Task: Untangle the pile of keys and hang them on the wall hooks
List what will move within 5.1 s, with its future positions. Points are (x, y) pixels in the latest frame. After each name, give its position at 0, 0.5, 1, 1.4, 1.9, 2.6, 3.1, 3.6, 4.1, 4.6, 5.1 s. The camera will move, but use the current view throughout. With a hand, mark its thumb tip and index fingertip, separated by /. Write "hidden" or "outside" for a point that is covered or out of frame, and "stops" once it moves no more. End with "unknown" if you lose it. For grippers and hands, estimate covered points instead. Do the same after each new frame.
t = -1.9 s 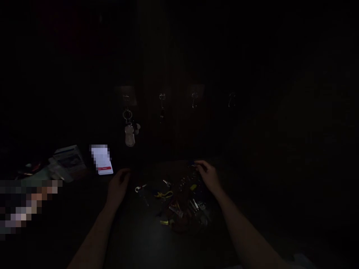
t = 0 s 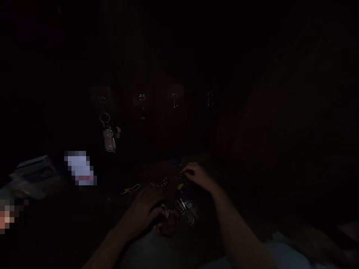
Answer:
small dark key on a ring: hidden hidden hidden hidden (153, 188) (152, 156) (148, 114) (147, 116) (147, 117) stops
left hand: (163, 210)/(168, 198) (141, 188)/(142, 193) (141, 188)/(141, 194) (140, 187)/(140, 195) (147, 189)/(151, 184) (148, 150)/(150, 152) (142, 105)/(143, 106) (142, 107)/(143, 108) (142, 111)/(144, 110) (140, 126)/(144, 123) (145, 173)/(149, 171)
right hand: (185, 173)/(181, 174) (183, 183)/(180, 184) (183, 189)/(175, 191) (175, 188)/(173, 189) (166, 179)/(166, 180) (172, 168)/(168, 166) (178, 167)/(176, 169) (177, 170)/(175, 171) stops

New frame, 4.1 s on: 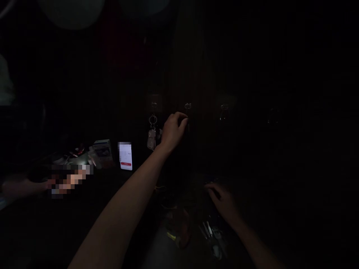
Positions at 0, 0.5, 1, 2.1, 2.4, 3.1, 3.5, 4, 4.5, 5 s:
key with yellow-green tag: hidden hidden hidden hidden hidden hidden (211, 206) (213, 198) (208, 189) (204, 153)
left hand: (186, 119)/(187, 118) (182, 134)/(186, 131) (175, 179)/(179, 178) (162, 193)/(166, 190) (154, 190)/(163, 184) stops
right hand: (208, 189)/(204, 189) (208, 189)/(204, 189) (208, 190)/(205, 188) (218, 187)/(215, 185) (221, 190)/(219, 188) (217, 218)/(212, 209) (213, 208)/(212, 206) (215, 200)/(210, 195) (208, 192)/(206, 193) (207, 148)/(207, 150)

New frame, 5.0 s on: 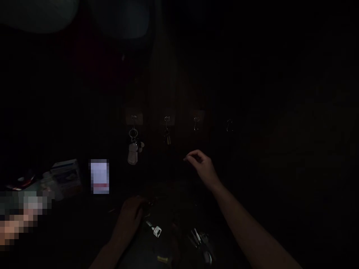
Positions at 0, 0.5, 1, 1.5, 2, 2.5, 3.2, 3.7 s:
key with yellow-green tag: (185, 161) (165, 135) (167, 134) (166, 135) stops
blue fob with metal clasp: (192, 187) (192, 187) (192, 187) (192, 187) (192, 187) (192, 187) (199, 199) (200, 196)
left hand: (140, 209)/(147, 200) (140, 208)/(148, 202) (140, 208)/(148, 202) (141, 207)/(149, 203) (143, 206)/(149, 202) stops
right hand: (188, 156)/(188, 158) (164, 128)/(165, 131) (166, 127)/(166, 126) (167, 134)/(165, 129) (188, 161)/(183, 160) (203, 189)/(199, 189) (203, 208)/(200, 205) (206, 203)/(205, 202)

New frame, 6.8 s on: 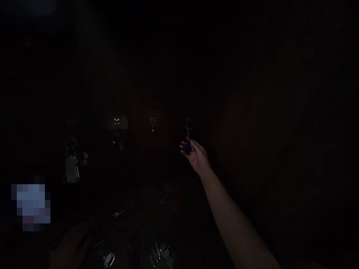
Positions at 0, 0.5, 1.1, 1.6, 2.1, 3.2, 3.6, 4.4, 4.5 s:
blue fob on a key ring: (164, 199) (164, 199) (164, 199) (164, 199) (160, 200) (147, 205) (139, 214) (154, 202) (162, 195)
right hand: (190, 141)/(188, 140) (191, 148)/(190, 149) (191, 157)/(191, 155) (177, 187)/(175, 186) (167, 204)/(164, 204) (155, 201)/(151, 200) (144, 212)/(141, 208) (156, 194)/(158, 196) (163, 185)/(164, 186)

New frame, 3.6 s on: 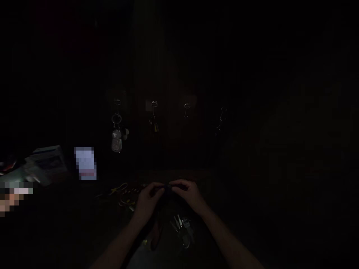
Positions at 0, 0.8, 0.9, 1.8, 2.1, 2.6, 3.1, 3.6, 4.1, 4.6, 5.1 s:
blue fob on a key ring: (168, 188) (183, 182) (191, 178) (223, 126) (220, 129) stops
keychain with red tag: hidden hidden hidden hidden hidden hidden (189, 186) (189, 186) (179, 186) (171, 189) (170, 196)
left hand: (163, 189)/(165, 187) (163, 190)/(165, 186) (162, 191)/(164, 187) (163, 191)/(166, 191) (163, 191)/(166, 191) (164, 192)/(166, 192) (163, 192)/(166, 192) (163, 192)/(167, 193) (163, 192)/(166, 192) (162, 189)/(165, 182) (169, 191)/(174, 188)
right hand: (172, 188)/(169, 185) (184, 176)/(185, 177) (192, 169)/(192, 171) (230, 118)/(229, 120) (225, 122)/(223, 122) (221, 140)/(219, 138) (203, 162)/(201, 161) (189, 176)/(186, 175) (177, 183)/(175, 182) (174, 179)/(174, 181) (178, 173)/(178, 176)

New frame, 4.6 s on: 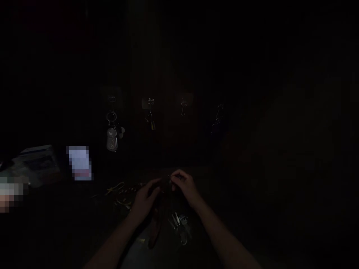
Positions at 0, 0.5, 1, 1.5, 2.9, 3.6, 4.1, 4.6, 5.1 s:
keychain with red tag: (169, 187) (167, 194) (166, 196) (165, 197) (180, 180) (220, 148) (213, 141) stops
left hand: (160, 188)/(163, 180) (166, 189)/(171, 186) (162, 187)/(169, 184) (162, 192)/(168, 183) (161, 187)/(160, 179) (160, 188)/(160, 184) stops
right hand: (171, 177)/(172, 179) (175, 171)/(175, 174) (178, 170)/(179, 171) (179, 171)/(178, 168) (189, 164)/(188, 163) (225, 128)/(226, 127) (222, 117)/(226, 118) (221, 127)/(222, 123) (208, 154)/(208, 148)

